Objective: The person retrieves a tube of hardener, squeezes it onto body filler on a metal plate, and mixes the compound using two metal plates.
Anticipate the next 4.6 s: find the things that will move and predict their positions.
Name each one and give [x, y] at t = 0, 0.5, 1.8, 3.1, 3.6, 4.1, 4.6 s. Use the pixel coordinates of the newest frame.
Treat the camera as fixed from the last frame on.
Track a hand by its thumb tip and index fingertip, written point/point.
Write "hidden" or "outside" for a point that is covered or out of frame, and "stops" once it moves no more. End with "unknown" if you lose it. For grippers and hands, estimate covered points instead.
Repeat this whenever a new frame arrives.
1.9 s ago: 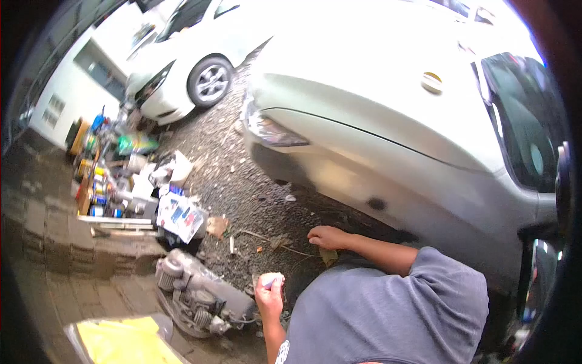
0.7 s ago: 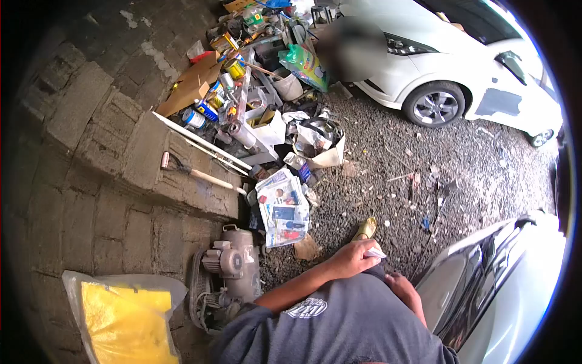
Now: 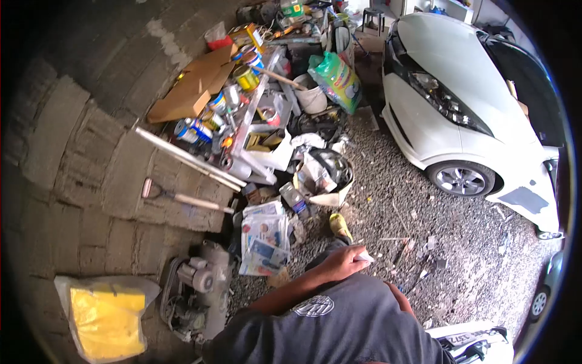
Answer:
red hardener tube: [364, 258] [396, 152] [395, 49] [344, 17] outside outside outside
left hand: [367, 262]/[364, 257] [399, 155]/[399, 150] [398, 50]/[396, 50] [347, 18]/[346, 18] outside outside outside
right hand: [389, 290]/[388, 294] [415, 236]/[413, 240] [409, 65]/[408, 68] [381, 16]/[380, 19] [394, 2]/[394, 3] outside outside

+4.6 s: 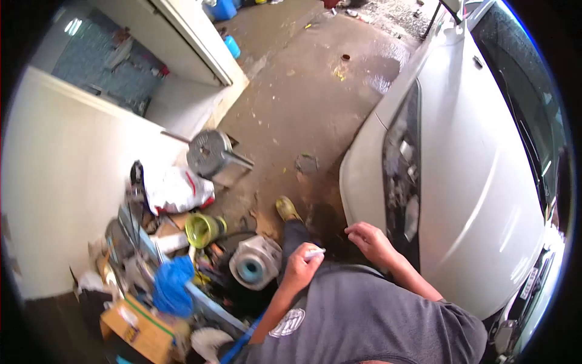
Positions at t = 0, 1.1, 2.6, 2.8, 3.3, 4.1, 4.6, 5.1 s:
red hardener tube: [314, 254] outside outside outside outside outside outside outside
left hand: [321, 255]/[318, 252] outside outside outside outside outside outside outside
right hand: [351, 237]/[348, 231] outside outside outside outside outside outside outside

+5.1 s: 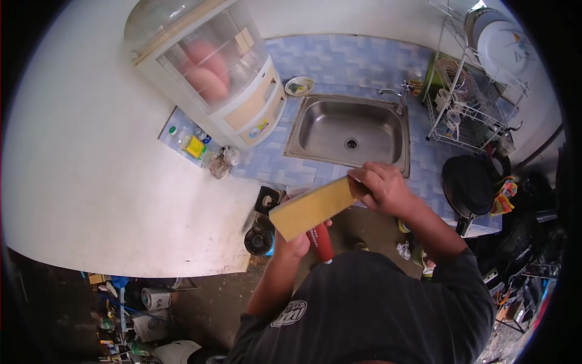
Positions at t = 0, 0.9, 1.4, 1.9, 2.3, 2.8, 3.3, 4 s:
red hardener tube: [317, 235] [356, 228] [389, 213] [388, 202] [346, 222] [301, 275] [252, 356] outside
gold-colored cleaver: [316, 207] [352, 201] [391, 175] [427, 155] [458, 140] hidden hidden hidden
left hand: [308, 200]/[314, 195] [339, 184]/[345, 178] [386, 166]/[389, 168] [393, 181]/[392, 180] [347, 210]/[345, 207] [307, 272]/[303, 270] [253, 354]/[251, 353] [208, 361]/[209, 362]
right hand: [361, 192]/[355, 173] [378, 182]/[381, 170] [399, 160]/[403, 156] [425, 177]/[432, 178] [457, 160]/[457, 162] [445, 125]/[445, 121] [299, 269]/[303, 261] [218, 317]/[231, 311]

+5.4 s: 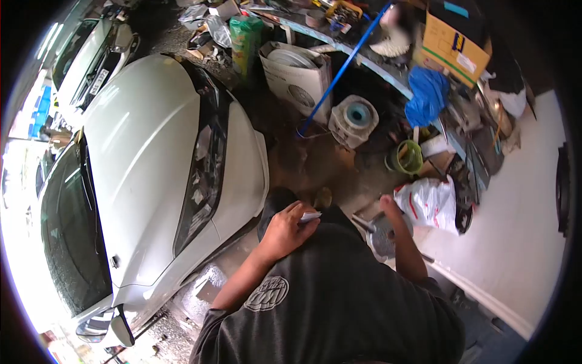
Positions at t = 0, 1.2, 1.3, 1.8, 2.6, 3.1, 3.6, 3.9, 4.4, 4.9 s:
red hardener tube: [309, 217] [197, 54] [194, 51] [192, 4] [163, 4] [156, 6] [133, 10] [130, 9] [141, 5] outside
left hand: [315, 222]/[312, 213] [201, 50]/[201, 51] [199, 47]/[198, 48] outside [160, 21]/[161, 23] [145, 19]/[149, 21] [130, 27]/[136, 29] [128, 41]/[130, 44] [130, 19]/[131, 20] [131, 11]/[132, 12]
right hand: [379, 202]/[378, 202] [275, 61]/[281, 64] [275, 56]/[281, 58] [200, 12]/[196, 9] [164, 4]/[163, 5] [155, 5]/[156, 8] [132, 9]/[133, 11] [129, 10]/[131, 10] [139, 7]/[142, 5] outside

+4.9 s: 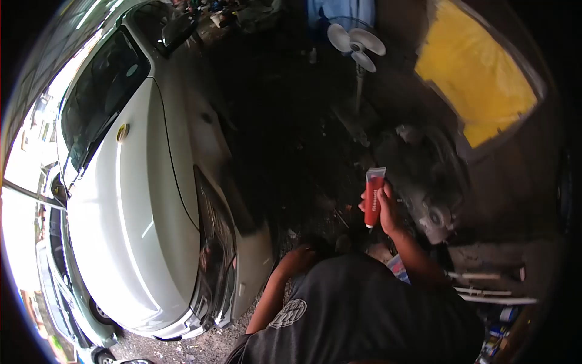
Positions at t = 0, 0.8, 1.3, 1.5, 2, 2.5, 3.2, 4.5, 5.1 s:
red hardener tube: [373, 197] [295, 52] [268, 11] [258, 8] [246, 1] [238, 1] [220, 1] [219, 2] [214, 1]
left hand: [315, 254]/[313, 247] [269, 71]/[270, 74] [244, 82]/[244, 85] [242, 90]/[242, 94] [230, 59]/[230, 62] [225, 42]/[226, 44] [212, 40]/[212, 42] [217, 16]/[217, 18] [216, 11]/[217, 11]
right hand: [370, 196]/[373, 187] [296, 43]/[294, 48] [266, 11]/[268, 10] [256, 8]/[257, 8] outside/[245, 1] outside/[237, 1] outside/[219, 1] [220, 1]/[220, 3] outside/[216, 1]

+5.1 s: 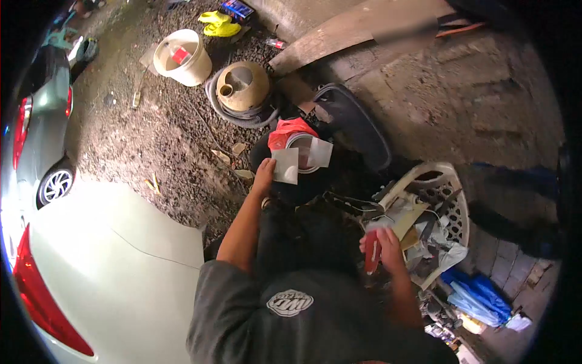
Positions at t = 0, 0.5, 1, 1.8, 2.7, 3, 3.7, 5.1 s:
red hardener tube: [373, 248] [424, 237] [440, 237] [443, 248] [439, 251] [440, 247] [491, 240] [329, 146]
metal plate with a blob of white filler: [286, 166] [351, 221] [373, 226] [390, 246] [393, 260] [392, 261] [383, 238] [300, 240]
left hand: [275, 160]/[279, 162] [331, 209]/[343, 196] [353, 215]/[363, 199] [370, 241]/[384, 219] [374, 255]/[389, 236] [374, 257]/[388, 240] [361, 231]/[366, 212] [291, 240]/[285, 241]
right hand: [380, 228]/[369, 233] [421, 241]/[417, 234] [434, 246]/[431, 237] [443, 264]/[444, 254] [440, 271]/[445, 257] [439, 266]/[444, 254] [495, 260]/[491, 244] [332, 155]/[336, 155]

